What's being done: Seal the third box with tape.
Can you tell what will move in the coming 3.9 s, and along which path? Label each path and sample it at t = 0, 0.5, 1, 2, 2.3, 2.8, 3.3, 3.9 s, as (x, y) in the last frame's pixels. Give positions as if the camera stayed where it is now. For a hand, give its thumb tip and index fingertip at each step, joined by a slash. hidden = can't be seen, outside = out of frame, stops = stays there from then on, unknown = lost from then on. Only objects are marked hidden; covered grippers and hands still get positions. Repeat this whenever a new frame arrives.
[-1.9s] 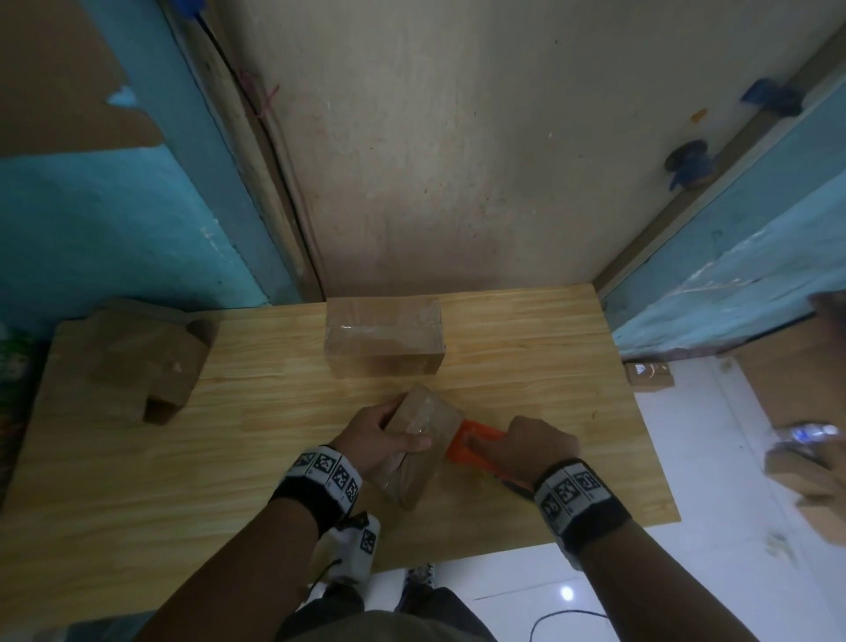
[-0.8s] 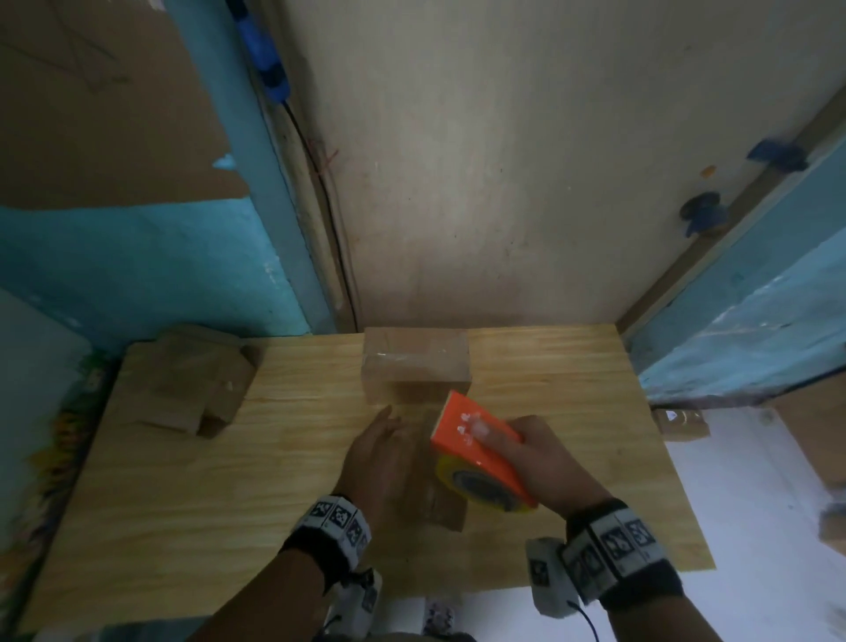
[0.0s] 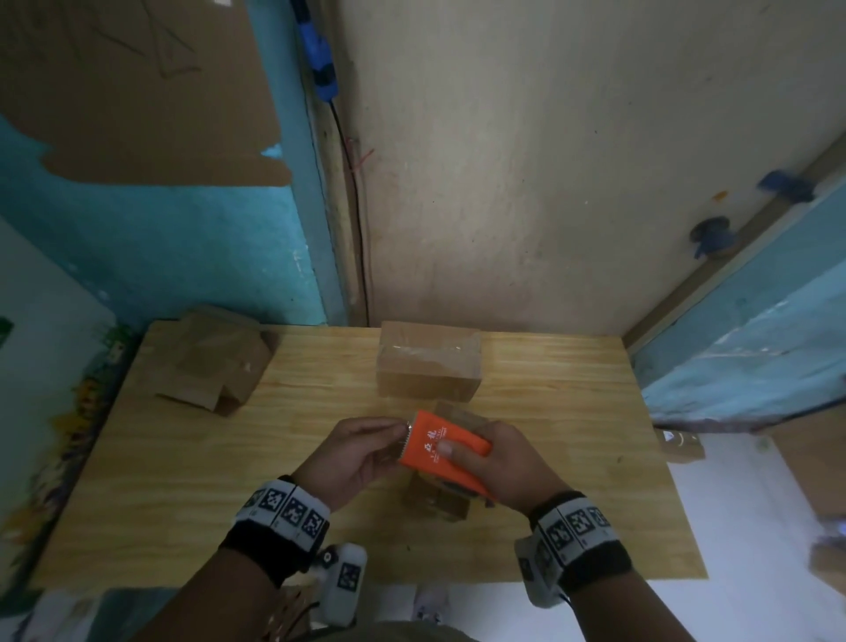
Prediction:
orange tape dispenser: (451, 455) (442, 456) (449, 457) (468, 467) (459, 465) (424, 457) (421, 453) (419, 452)
left hand: (401, 428)/(419, 427) (399, 440)/(402, 431) (377, 429)/(382, 417) (358, 432)/(360, 424) (386, 458)/(386, 452) (403, 466)/(397, 479) (419, 457)/(402, 463) (412, 537)/(413, 475)
right hand: (436, 443)/(444, 449) (431, 443)/(443, 453) (446, 448)/(455, 466) (463, 454)/(478, 482) (450, 449)/(474, 480) (418, 439)/(447, 458) (414, 432)/(449, 455) (412, 429)/(447, 455)

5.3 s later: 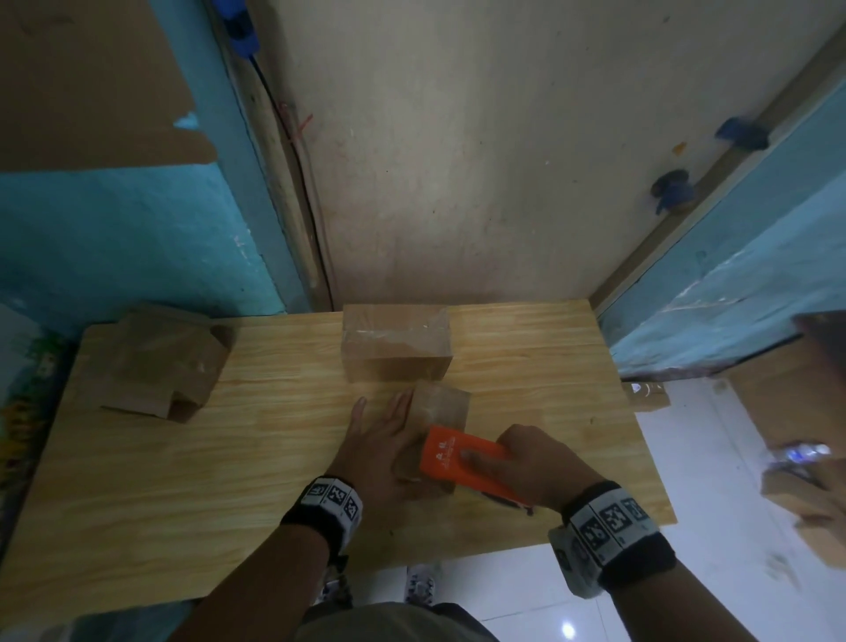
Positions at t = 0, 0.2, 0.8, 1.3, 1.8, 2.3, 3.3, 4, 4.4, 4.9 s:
small taped cardboard box: (431, 430) (429, 434) (430, 430) (432, 431) (427, 427) (431, 426) (402, 449) (384, 446) (401, 408) (409, 420)
orange tape dispenser: (469, 465) (513, 468) (546, 485) (496, 473) (472, 463) (508, 428) (529, 445) stops
left hand: (442, 492)/(435, 417) (430, 491)/(431, 422) (433, 490)/(431, 419) (438, 490)/(436, 420) (435, 489)/(432, 413) (446, 487)/(424, 430) (388, 487)/(389, 413) (366, 392)/(375, 414) (386, 409)/(375, 392) (399, 409)/(374, 385)
right hand: (459, 452)/(497, 474) (504, 459)/(531, 484) (533, 498)/(556, 494) (471, 469)/(511, 455) (458, 443)/(494, 452) (487, 426)/(519, 455) (416, 479)/(411, 396) (404, 477)/(413, 405) (382, 469)/(483, 363) (394, 462)/(455, 375)

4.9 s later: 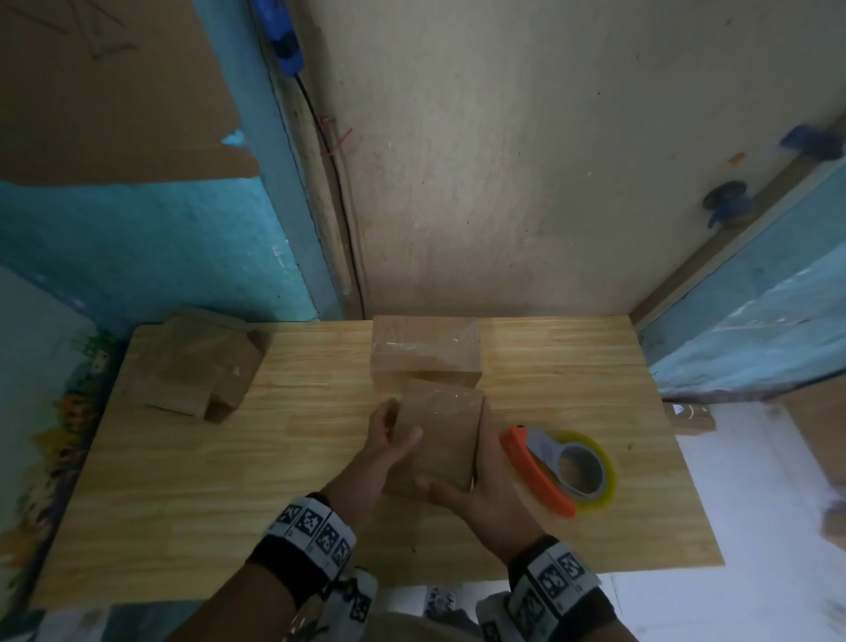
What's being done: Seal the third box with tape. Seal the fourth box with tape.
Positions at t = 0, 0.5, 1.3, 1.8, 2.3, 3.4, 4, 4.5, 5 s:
small taped cardboard box: (436, 437) (456, 434) (414, 430) (414, 402) (412, 387) stops
cardboard box with loose flaps: (198, 364) (198, 364) (198, 364) (198, 364) (198, 364) (198, 364) (201, 356) (225, 359) (301, 336)
left hand: (428, 427)/(402, 398) (426, 391)/(445, 384) (397, 467)/(434, 409) (396, 436)/(395, 397) (377, 390)/(386, 381) (239, 370)/(194, 340) (244, 387)/(156, 339) (261, 398)/(191, 336) (338, 390)/(266, 297)
right hand: (420, 480)/(486, 393) (454, 434)/(479, 396) (428, 450)/(453, 392) (448, 409)/(438, 396) (437, 405)/(433, 399) (520, 360)/(512, 385) (543, 404)/(534, 414) (509, 400)/(509, 403) (510, 399)/(512, 392)

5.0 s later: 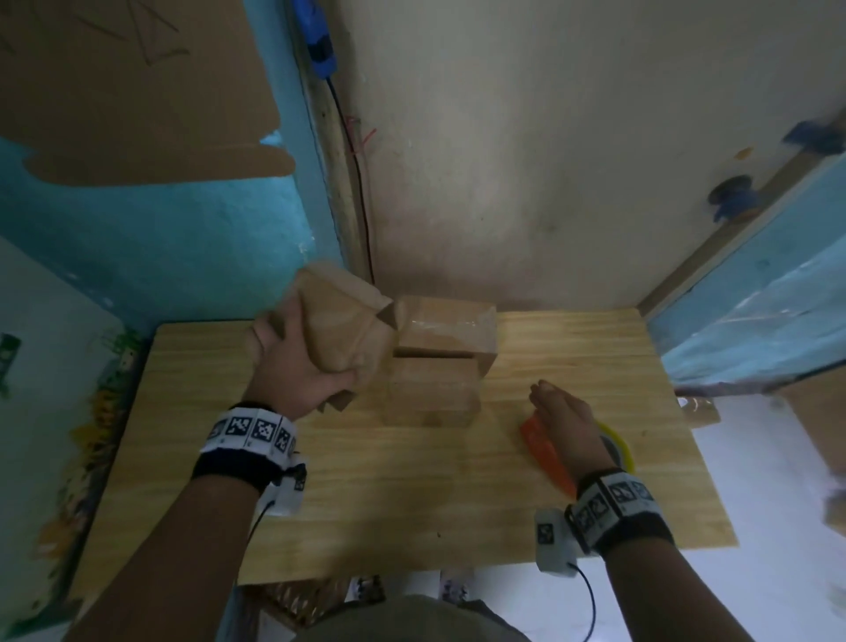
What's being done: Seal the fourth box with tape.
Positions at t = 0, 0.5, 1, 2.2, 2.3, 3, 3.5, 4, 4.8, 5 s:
orange tape dispenser: (566, 454) (566, 454) (566, 454) (566, 454) (566, 454) (572, 445) (551, 419) (506, 440) (482, 441) (479, 442)
cardboard box with loose flaps: (333, 328) (468, 384) (484, 440) (477, 432) (478, 439) (486, 441) (488, 451) (464, 453) (444, 481) (444, 481)
left hand: (369, 380)/(297, 292) (448, 464)/(437, 335) (482, 442)/(460, 362) (473, 473)/(464, 393) (479, 478)/(467, 401) (479, 487)/(476, 402) (479, 495)/(483, 413) (484, 492)/(482, 439) (431, 434)/(440, 423) (440, 441)/(443, 427)
right hand: (532, 388)/(532, 382) (538, 381)/(525, 373) (495, 461)/(505, 375) (483, 460)/(492, 395) (483, 465)/(491, 406) (538, 438)/(565, 442) (563, 431)/(555, 439) (530, 394)/(527, 422) (497, 396)/(508, 435) (494, 397)/(505, 439)

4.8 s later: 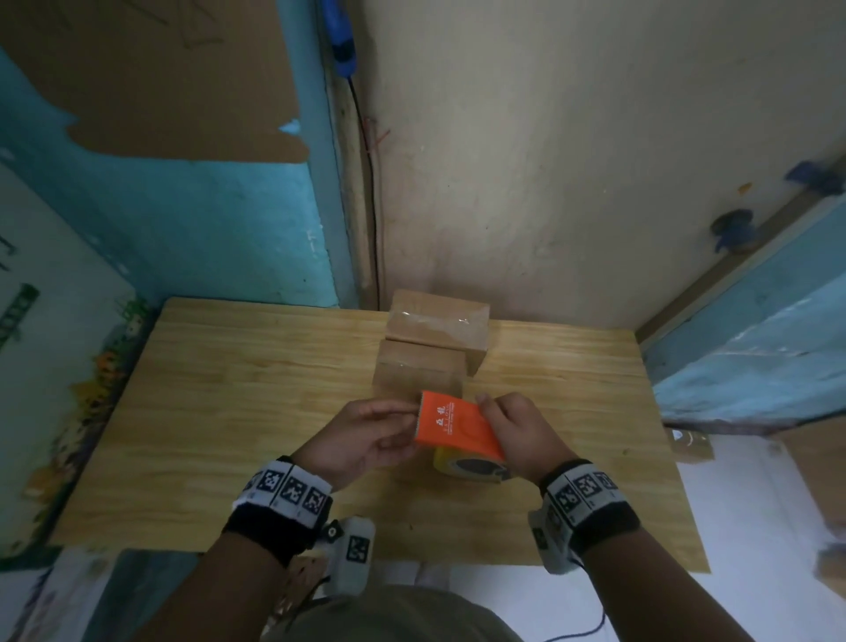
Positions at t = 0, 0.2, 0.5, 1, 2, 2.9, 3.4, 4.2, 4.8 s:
orange tape dispenser: (460, 436) (456, 436) (459, 435) (459, 438) (445, 436) (445, 437) (474, 436) (419, 423) (417, 425)
left hand: (410, 419)/(420, 411) (417, 426)/(423, 416) (409, 416)/(403, 413) (416, 426)/(404, 411) (389, 430)/(372, 403) (348, 422)/(314, 407) (375, 413)/(338, 402) (382, 450)/(360, 438) (393, 466)/(390, 463)
right hand: (477, 390)/(484, 429) (473, 389)/(481, 431) (478, 390)/(485, 427) (479, 391)/(482, 426) (465, 391)/(467, 427) (458, 392)/(469, 436) (496, 394)/(496, 418) (439, 383)/(457, 432) (436, 385)/(456, 429)

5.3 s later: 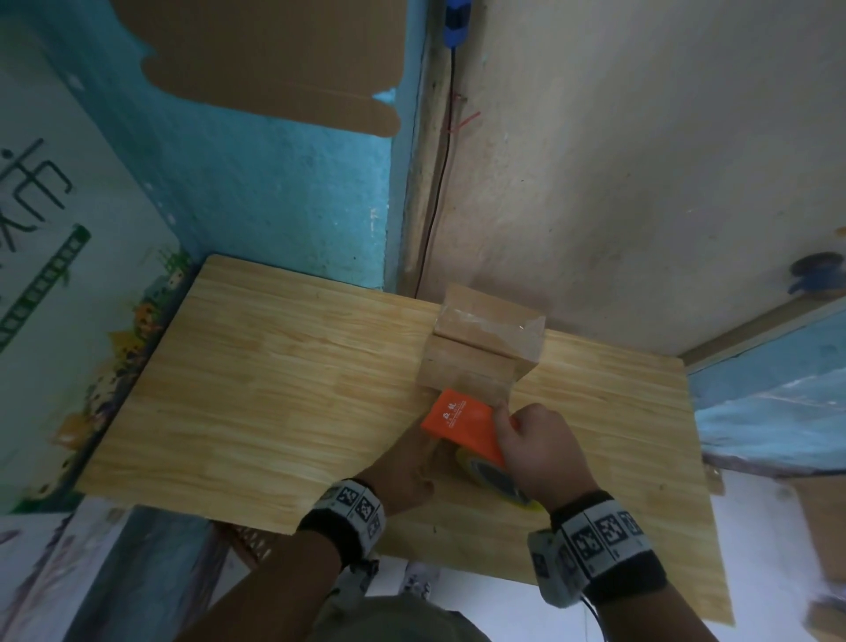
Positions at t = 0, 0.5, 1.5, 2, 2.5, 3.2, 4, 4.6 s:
orange tape dispenser: (473, 438) (472, 435) (523, 444) (575, 468) (576, 466) (541, 474) (481, 455) (589, 462)
cardboard box with loose flaps: (447, 461) (451, 460) (469, 450) (475, 438) (476, 439) (477, 431) (458, 414) (483, 444)
left hand: (434, 481)/(449, 419) (473, 488)/(461, 423) (453, 468)/(451, 402) (450, 470)/(458, 386) (447, 469)/(469, 396) (461, 470)/(467, 394) (445, 462)/(447, 406) (449, 477)/(467, 403)
right hand: (493, 395)/(505, 444) (491, 397)/(511, 441) (526, 429)/(558, 454) (568, 460)/(594, 479) (587, 457)/(603, 474) (541, 479)/(564, 474) (479, 455)/(504, 456) (582, 449)/(597, 458)

